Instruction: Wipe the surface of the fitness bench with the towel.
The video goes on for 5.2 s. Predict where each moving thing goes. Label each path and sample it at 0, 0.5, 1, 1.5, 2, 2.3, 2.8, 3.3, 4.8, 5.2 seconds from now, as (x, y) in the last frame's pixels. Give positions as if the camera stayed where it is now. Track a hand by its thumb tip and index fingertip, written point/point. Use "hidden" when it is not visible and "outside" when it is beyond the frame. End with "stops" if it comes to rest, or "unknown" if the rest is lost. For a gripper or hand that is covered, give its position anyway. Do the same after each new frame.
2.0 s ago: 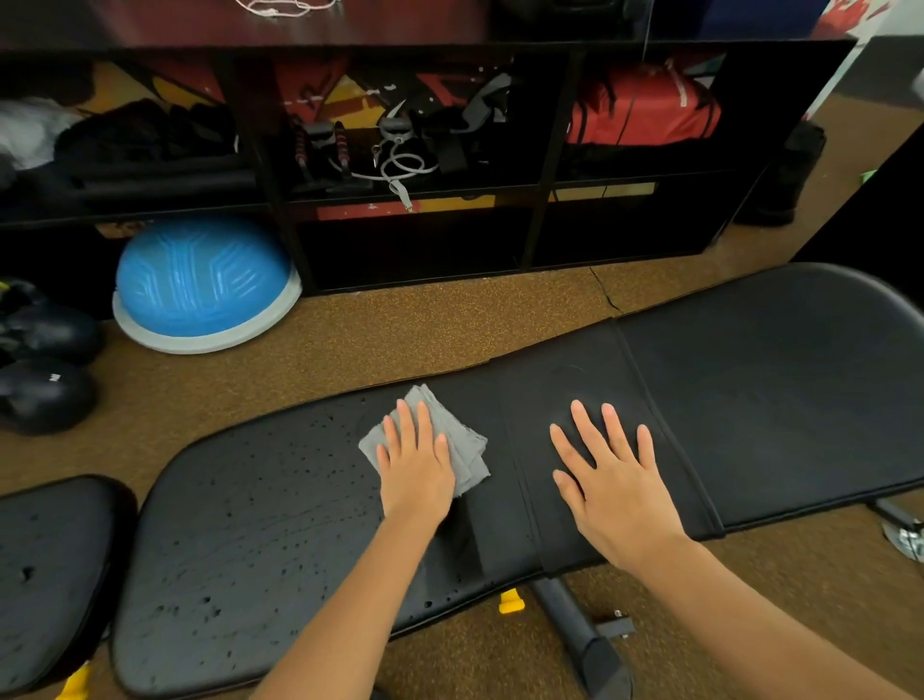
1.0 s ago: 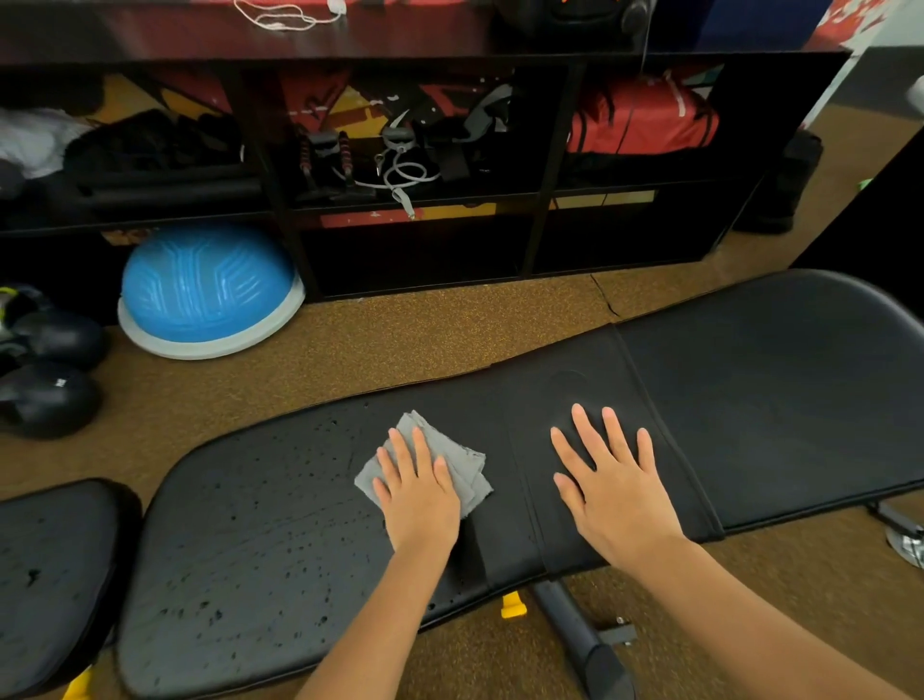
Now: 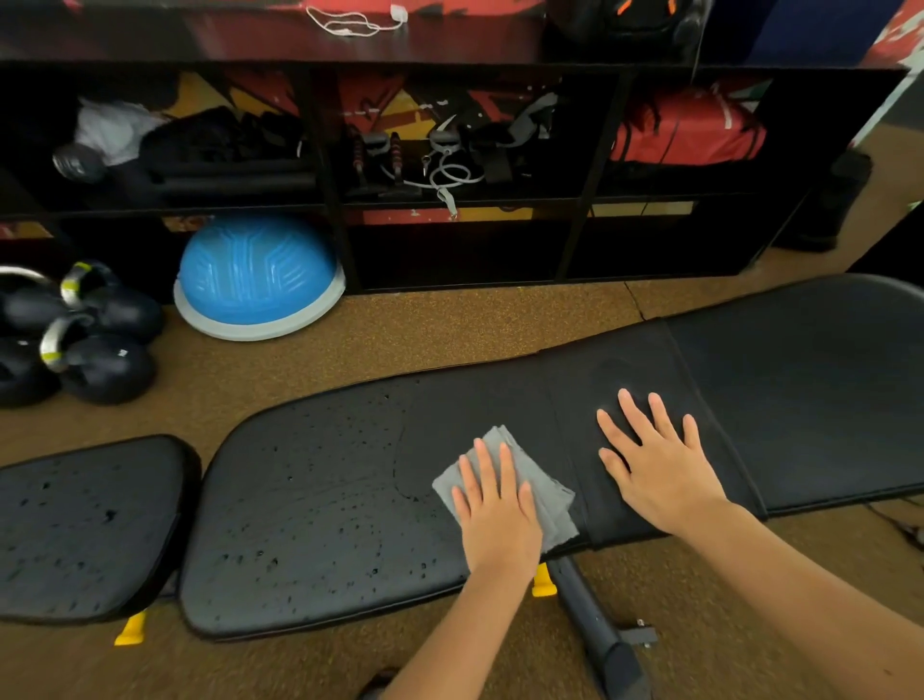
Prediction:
gray folded towel: (504, 492) (488, 510) (489, 510) (544, 495) (518, 546) (526, 512) (479, 540) (545, 517) (486, 536) (490, 533)
left hand: (514, 473)/(500, 465) (495, 487)/(481, 475) (386, 493)/(376, 464) (389, 493)/(377, 465) (386, 495)/(378, 466) (385, 494)/(378, 464) (385, 495)/(381, 466) (375, 479)/(374, 490) (384, 479)/(379, 458) (373, 504)/(376, 468)
right hand: (604, 447)/(600, 401) (605, 444)/(604, 401) (451, 553)/(456, 524) (493, 515)/(507, 483) (486, 589)/(484, 540) (492, 543)/(493, 505) (455, 591)/(450, 555) (553, 589)/(512, 514) (488, 571)/(449, 525) (480, 601)/(465, 519)

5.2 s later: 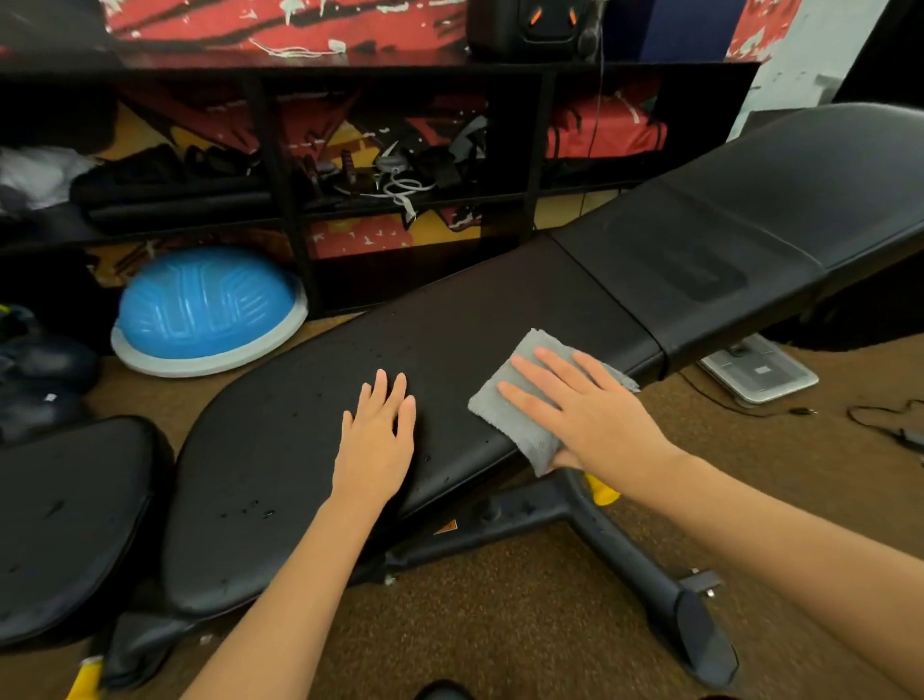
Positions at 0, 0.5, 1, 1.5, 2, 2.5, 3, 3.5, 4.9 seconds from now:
gray folded towel: (546, 397) (501, 420) (475, 414) (485, 422) (453, 381) (442, 372) (412, 347) (444, 312) (397, 356)
left hand: (407, 397)/(399, 370) (405, 425)/(394, 387) (393, 420)/(392, 387) (503, 396)/(488, 355) (462, 360)/(449, 327) (458, 347)/(443, 325) (418, 331)/(394, 315) (452, 296)/(440, 277) (395, 336)/(385, 318)
right hand: (551, 482)/(515, 388) (470, 496)/(445, 391) (442, 489)/(441, 371) (543, 352)/(524, 310) (531, 340)/(517, 305) (520, 339)/(505, 305) (515, 335)/(502, 306) (513, 332)/(500, 302) (507, 328)/(497, 305)

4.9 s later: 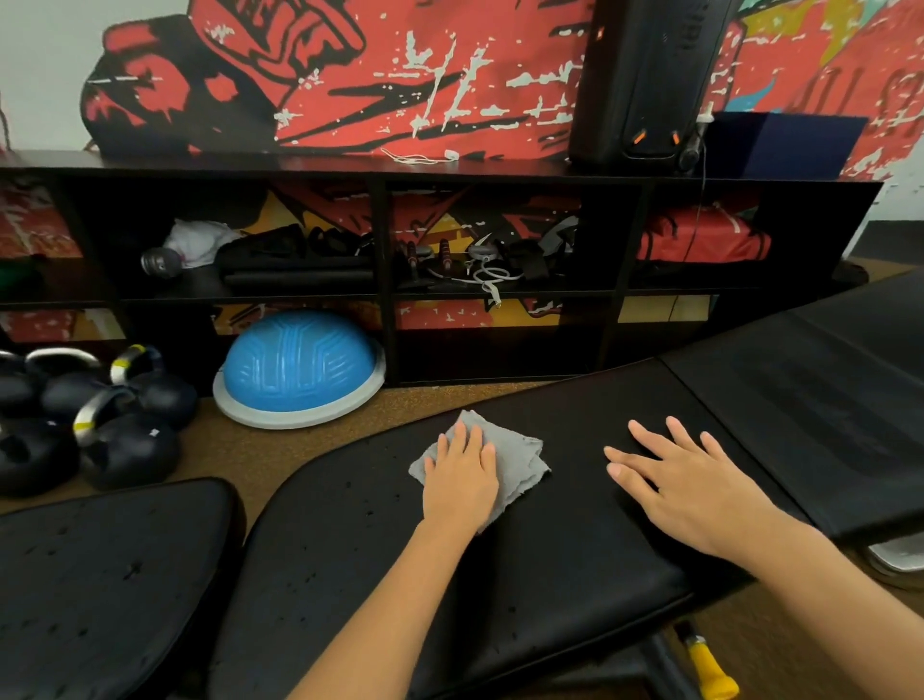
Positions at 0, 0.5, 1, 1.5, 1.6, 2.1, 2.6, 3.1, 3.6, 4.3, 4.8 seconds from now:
gray folded towel: (481, 465) (467, 468) (476, 467) (485, 512) (490, 500) (467, 571) (481, 555) (509, 629) (547, 611) (495, 627) (464, 628)
left hand: (483, 444)/(473, 420) (363, 510)/(356, 481) (368, 533)/(359, 498) stops
right hand: (615, 466)/(601, 433) (451, 475)/(438, 438) (438, 479)/(426, 448) (447, 524)/(428, 491) (452, 511)/(434, 477) (418, 598)/(402, 545) (433, 567)/(417, 525) (470, 675)/(462, 626) outside/(502, 613) outside/(449, 621) outside/(403, 566)

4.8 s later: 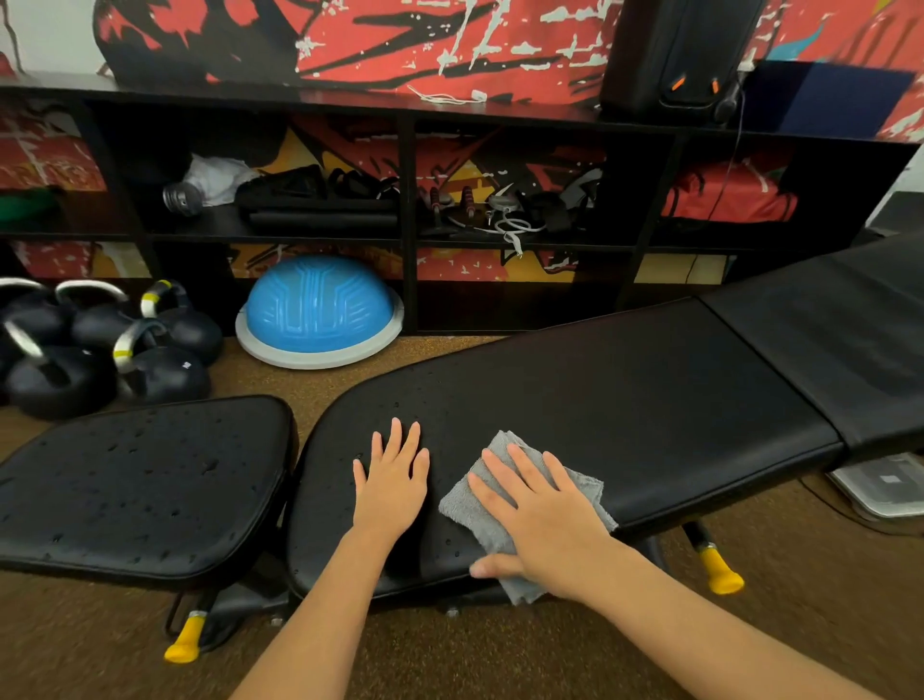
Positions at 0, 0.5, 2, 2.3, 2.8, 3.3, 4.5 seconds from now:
gray folded towel: (524, 508) (493, 478) (461, 422) (438, 426) (469, 380) (433, 406) (441, 399)
left hand: (421, 447)/(413, 417) (404, 452)/(399, 424) (462, 411)/(457, 383) (442, 412)/(434, 387) (475, 367)/(474, 345) (442, 393)/(427, 375) (453, 384)/(441, 364)
right hand: (468, 579)/(462, 464) (462, 473)/(470, 424) (523, 412)/(517, 383) (521, 414)/(517, 385) (534, 407)/(516, 380) (515, 412)/(514, 383) (512, 410)/(511, 382)

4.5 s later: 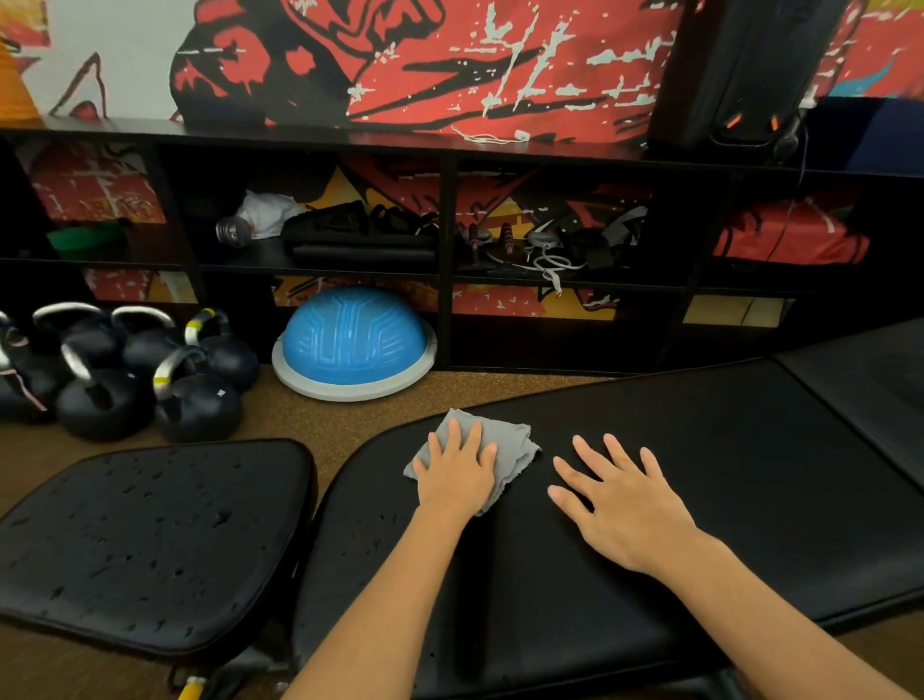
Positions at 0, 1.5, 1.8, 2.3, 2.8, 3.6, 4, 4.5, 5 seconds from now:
gray folded towel: (472, 458) (435, 482) (437, 467) (403, 458) (412, 464) (412, 474) (387, 474) (407, 491) (391, 518)
left hand: (487, 442)/(474, 417) (362, 524)/(356, 502) (362, 526)/(355, 501) (339, 523)/(333, 496) (312, 525)/(297, 495) (301, 534)/(293, 498) (299, 533)/(294, 498) (306, 539)/(293, 502) (306, 543)/(293, 505)
right hand: (554, 484)/(552, 447) (406, 500)/(395, 471) (406, 482)/(401, 450) (372, 478)/(364, 454) (382, 483)/(374, 459) (383, 497)/(370, 478) (356, 502)/(345, 481) (378, 512)/(363, 490) (359, 552)/(343, 528)

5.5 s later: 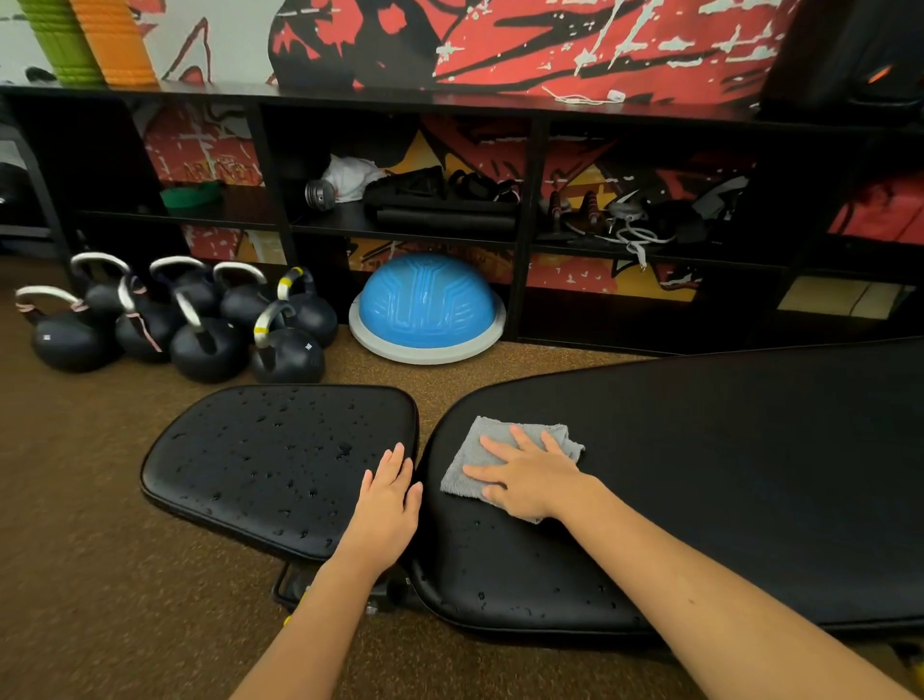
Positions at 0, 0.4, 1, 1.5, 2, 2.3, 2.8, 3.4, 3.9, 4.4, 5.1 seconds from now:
gray folded towel: (508, 463) (498, 491) (499, 495) (455, 534) (472, 515) (477, 557) (547, 534) (524, 585) (524, 567) (525, 587) (610, 594)
left hand: (416, 479)/(407, 449) (416, 477)/(407, 448) (535, 489)/(534, 452) (493, 516)/(475, 477) (514, 500)/(499, 463) (528, 527)/(493, 488) (605, 535)/(576, 470) (460, 504)/(443, 480) (437, 525)/(430, 509) (433, 531)/(431, 527) (460, 536)/(452, 514)
right hand: (485, 482)/(461, 462) (473, 513)/(449, 491) (583, 486)/(570, 431) (583, 488)/(567, 434) (586, 486)/(572, 430) (599, 479)/(575, 425) (605, 475)/(575, 422) (519, 553)/(496, 502) (468, 604)/(462, 528) (491, 641)/(448, 567) (589, 653)/(536, 581)

